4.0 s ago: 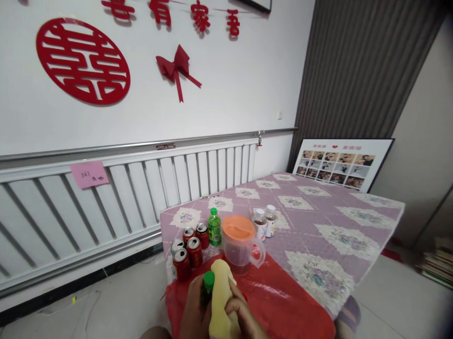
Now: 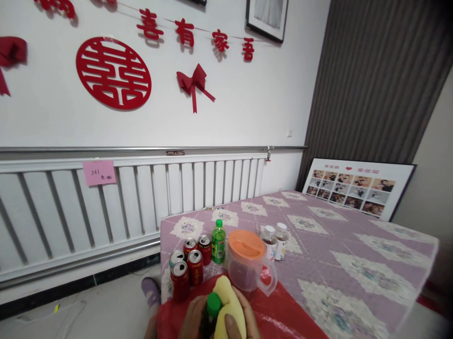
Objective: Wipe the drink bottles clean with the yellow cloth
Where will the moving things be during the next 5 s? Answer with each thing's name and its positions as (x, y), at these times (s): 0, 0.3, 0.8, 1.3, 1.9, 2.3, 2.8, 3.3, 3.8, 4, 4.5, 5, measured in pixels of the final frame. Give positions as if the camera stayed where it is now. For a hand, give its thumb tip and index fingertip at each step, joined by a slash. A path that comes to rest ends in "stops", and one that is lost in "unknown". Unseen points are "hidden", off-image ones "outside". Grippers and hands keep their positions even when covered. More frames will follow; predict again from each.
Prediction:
green drink bottle: hidden hidden (211, 317) (212, 325) (210, 320) (211, 335) (208, 331) (209, 330) (210, 330) (207, 324) (207, 326) (207, 330)
yellow cloth: hidden hidden hidden hidden (227, 330) outside (228, 338) outside outside outside (227, 335) outside

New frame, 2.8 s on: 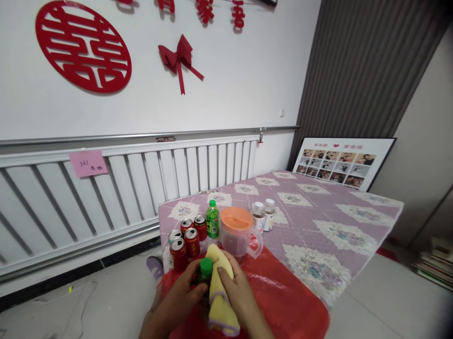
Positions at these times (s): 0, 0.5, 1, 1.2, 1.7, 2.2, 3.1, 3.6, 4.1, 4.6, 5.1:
yellow cloth: (222, 290) (223, 304) (221, 301) (220, 293) (221, 288) (224, 310) (216, 313) (209, 311) (215, 321) (217, 324) (221, 297)
right hand: (218, 266)/(217, 250) (220, 279)/(218, 267) (222, 278)/(222, 265) (221, 273)/(223, 257) (215, 261)/(213, 250) (215, 281)/(210, 269) (216, 304)/(219, 277) (217, 319)/(211, 283) (222, 337)/(209, 299) outside/(213, 306) (229, 287)/(219, 257)

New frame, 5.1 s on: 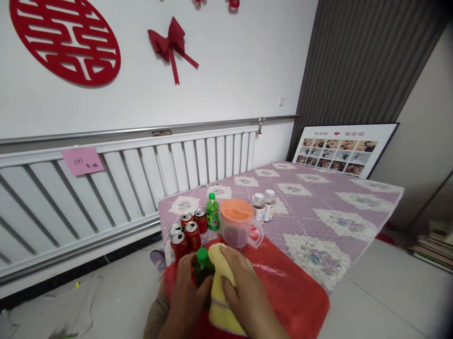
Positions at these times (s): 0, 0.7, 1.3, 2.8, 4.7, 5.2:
yellow cloth: (223, 288) (227, 310) (227, 313) (221, 297) (220, 314) (216, 302)
right hand: (230, 278)/(220, 249) (225, 285)/(210, 261) (223, 281)/(209, 263) (223, 281)/(216, 253) (223, 290)/(217, 267) (223, 283)/(219, 257)

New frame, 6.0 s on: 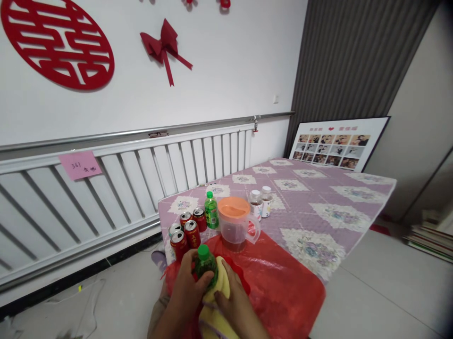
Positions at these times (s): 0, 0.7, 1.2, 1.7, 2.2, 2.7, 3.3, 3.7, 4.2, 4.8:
green drink bottle: (206, 267) (205, 266) (204, 265) (207, 270) (209, 280) (210, 291) (207, 273) (206, 272) (204, 265) (203, 263)
yellow cloth: (217, 299) (215, 293) (214, 291) (222, 293) (201, 265) (208, 267) (228, 279) (228, 298) (216, 289) (217, 292)
right hand: (220, 293)/(221, 260) (218, 283)/(222, 254) (219, 279)/(220, 249) (227, 279)/(225, 254) (199, 260)/(187, 238) (200, 247)/(192, 242) (208, 261)/(208, 264) (217, 270)/(213, 273) (218, 277)/(218, 249) (219, 281)/(221, 253)

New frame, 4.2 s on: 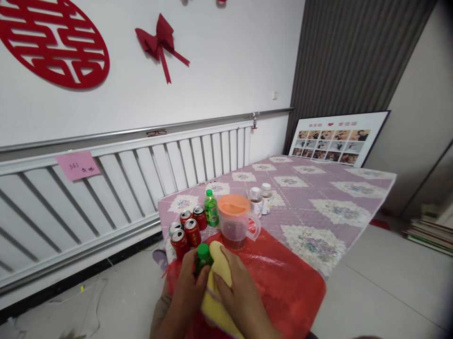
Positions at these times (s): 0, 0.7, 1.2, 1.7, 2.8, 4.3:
yellow cloth: (217, 287) (218, 290) (216, 295) (217, 291) (217, 286) (219, 296)
right hand: (219, 275)/(218, 247) (220, 279)/(221, 251) (221, 287)/(222, 256) (220, 278)/(222, 252) (217, 272)/(223, 248) (222, 282)/(224, 257)

